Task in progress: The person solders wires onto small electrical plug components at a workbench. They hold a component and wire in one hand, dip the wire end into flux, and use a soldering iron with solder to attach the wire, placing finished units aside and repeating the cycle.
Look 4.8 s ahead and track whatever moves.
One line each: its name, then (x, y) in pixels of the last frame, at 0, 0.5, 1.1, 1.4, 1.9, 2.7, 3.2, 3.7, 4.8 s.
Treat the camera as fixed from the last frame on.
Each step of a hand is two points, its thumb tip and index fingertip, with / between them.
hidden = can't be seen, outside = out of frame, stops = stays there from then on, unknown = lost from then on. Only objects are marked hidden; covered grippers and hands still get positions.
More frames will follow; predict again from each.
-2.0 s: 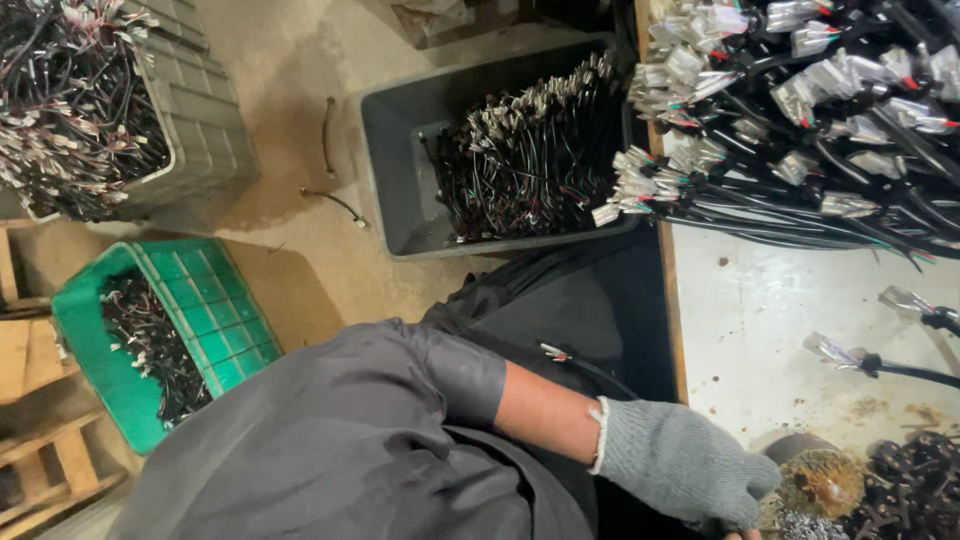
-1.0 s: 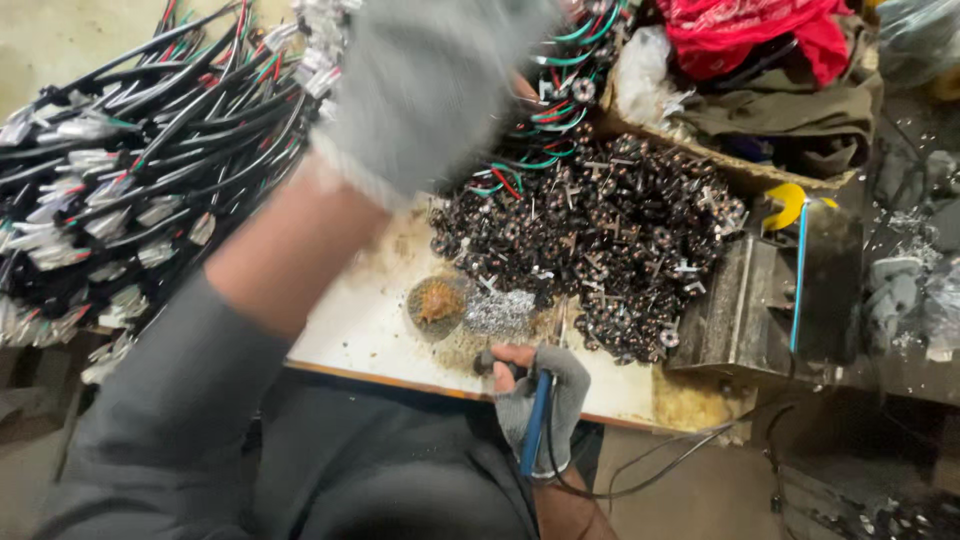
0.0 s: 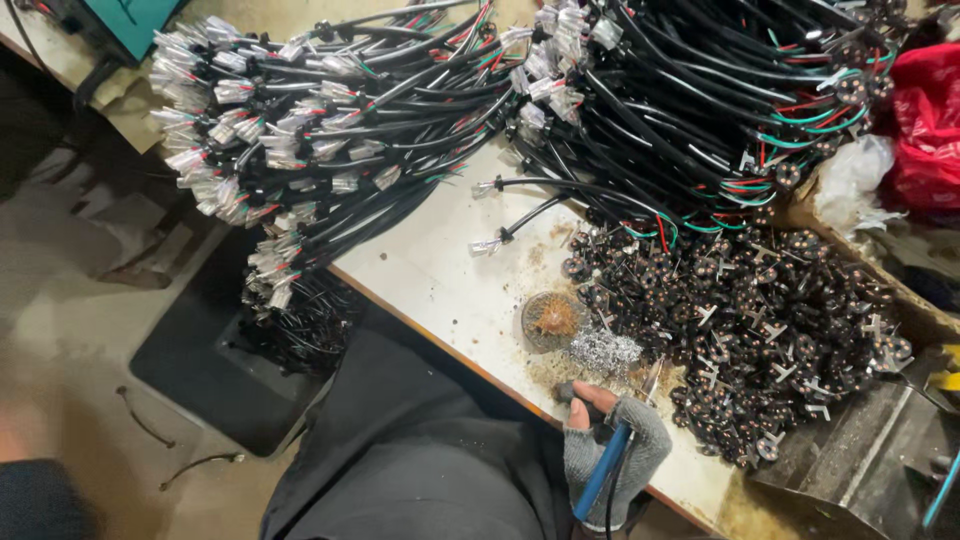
blue-handled soldering iron: (615, 447) (614, 448) (608, 456) (606, 464) (628, 455) (629, 435) (630, 486) (603, 477) (594, 503)
small round black plug component: (564, 393) (565, 394) (562, 396) (562, 400) (578, 395) (620, 410) (566, 429) (542, 428) (528, 415)
left hand: (74, 210)/(74, 211) (115, 258)/(109, 260) (186, 312)/(182, 317) (222, 324)/(218, 332) (253, 361)/(249, 370) outside (541, 472)/(534, 441) (517, 449)/(531, 430) (508, 441)/(536, 419)
right hand: (574, 406)/(625, 406) (573, 406)/(619, 408) (571, 409)/(619, 411) (573, 414)/(582, 403) (587, 404)/(602, 393) (600, 388)/(610, 387) (569, 441)/(633, 445) (549, 449)/(607, 440) (554, 505)/(576, 470)

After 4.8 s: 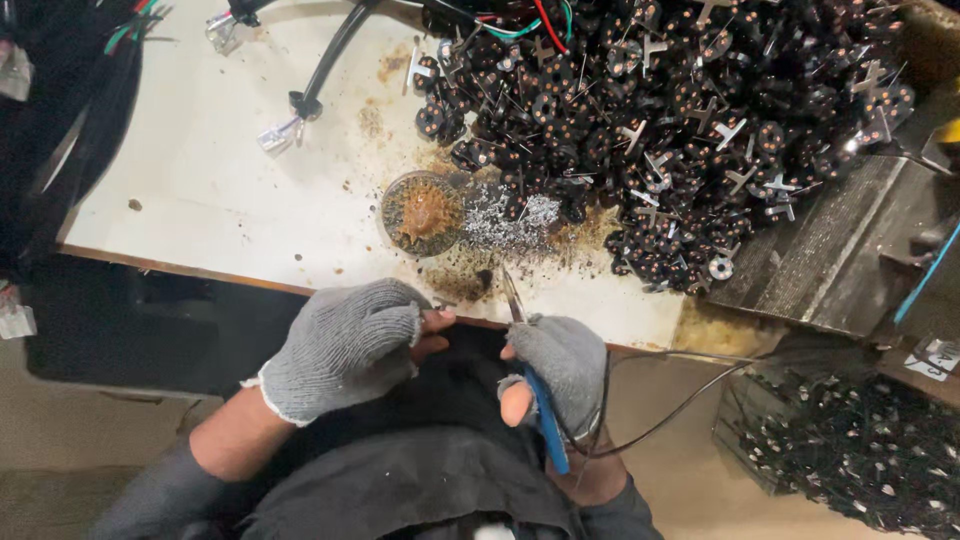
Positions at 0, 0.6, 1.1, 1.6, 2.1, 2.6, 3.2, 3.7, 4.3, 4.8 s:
blue-handled soldering iron: (534, 381) (493, 372) (491, 369) (489, 369) (560, 366) (554, 339) (516, 322) (514, 323) (572, 354) (549, 371)
small round black plug component: (439, 310) (441, 310) (445, 295) (444, 289) (452, 302) (535, 317) (467, 279) stops
black cable with red and green wires: hidden hidden hidden hidden hidden hidden hidden (63, 154) (429, 353) (452, 361)
left hand: (426, 345)/(447, 317) (440, 318)/(432, 301) (435, 310)/(442, 287) (439, 302)/(439, 287) (428, 317)/(443, 298) (439, 323)/(441, 317) (222, 287)/(217, 271) (75, 195)/(61, 190) (387, 386)/(384, 359) (453, 366)/(436, 365)
right hand: (488, 406)/(511, 347) (468, 383)/(463, 383) (468, 381)/(466, 380) (467, 378)/(471, 377) (516, 374)/(508, 339) (490, 295)/(528, 287) (461, 294)/(491, 285) (456, 291)/(494, 281) (491, 336)/(555, 307) (465, 353)/(471, 346)

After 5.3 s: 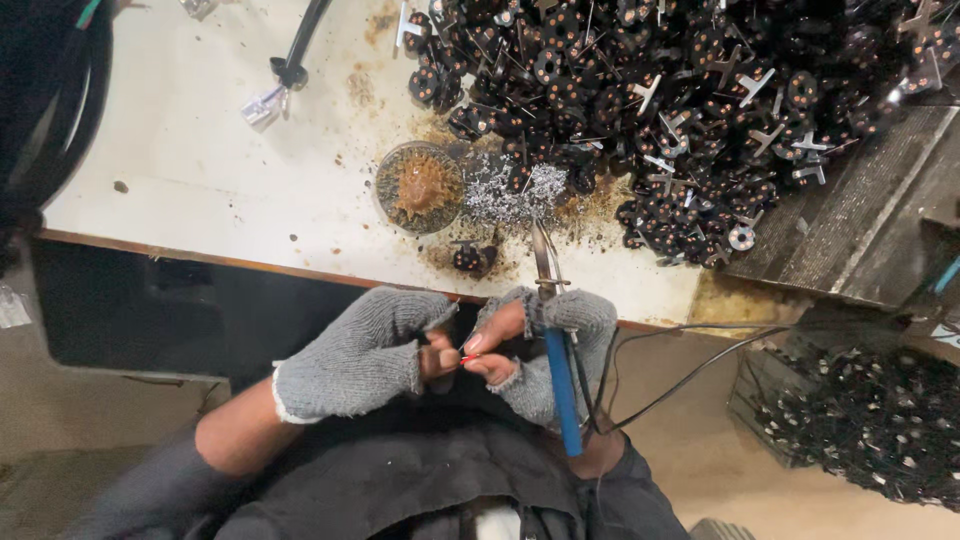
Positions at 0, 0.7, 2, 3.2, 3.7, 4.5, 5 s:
blue-handled soldering iron: (557, 345) (556, 335) (553, 342) (530, 308) (515, 311) (529, 362) (525, 365)
black cable with red and green wires: (453, 354) (413, 347) (397, 352) (356, 194) (362, 306) (442, 294) (445, 293)
left hand: (453, 359)/(439, 367) (463, 358)/(410, 347) (425, 312)/(403, 322) (393, 202)/(357, 202) (392, 301)/(371, 292) (441, 302)/(422, 282) (445, 305)/(427, 285)
right hand: (467, 348)/(482, 342) (480, 335)/(536, 302) (476, 312)/(494, 300) (472, 278)/(502, 271) (458, 280)/(490, 278) (487, 356)/(504, 311) (496, 345)/(494, 321)

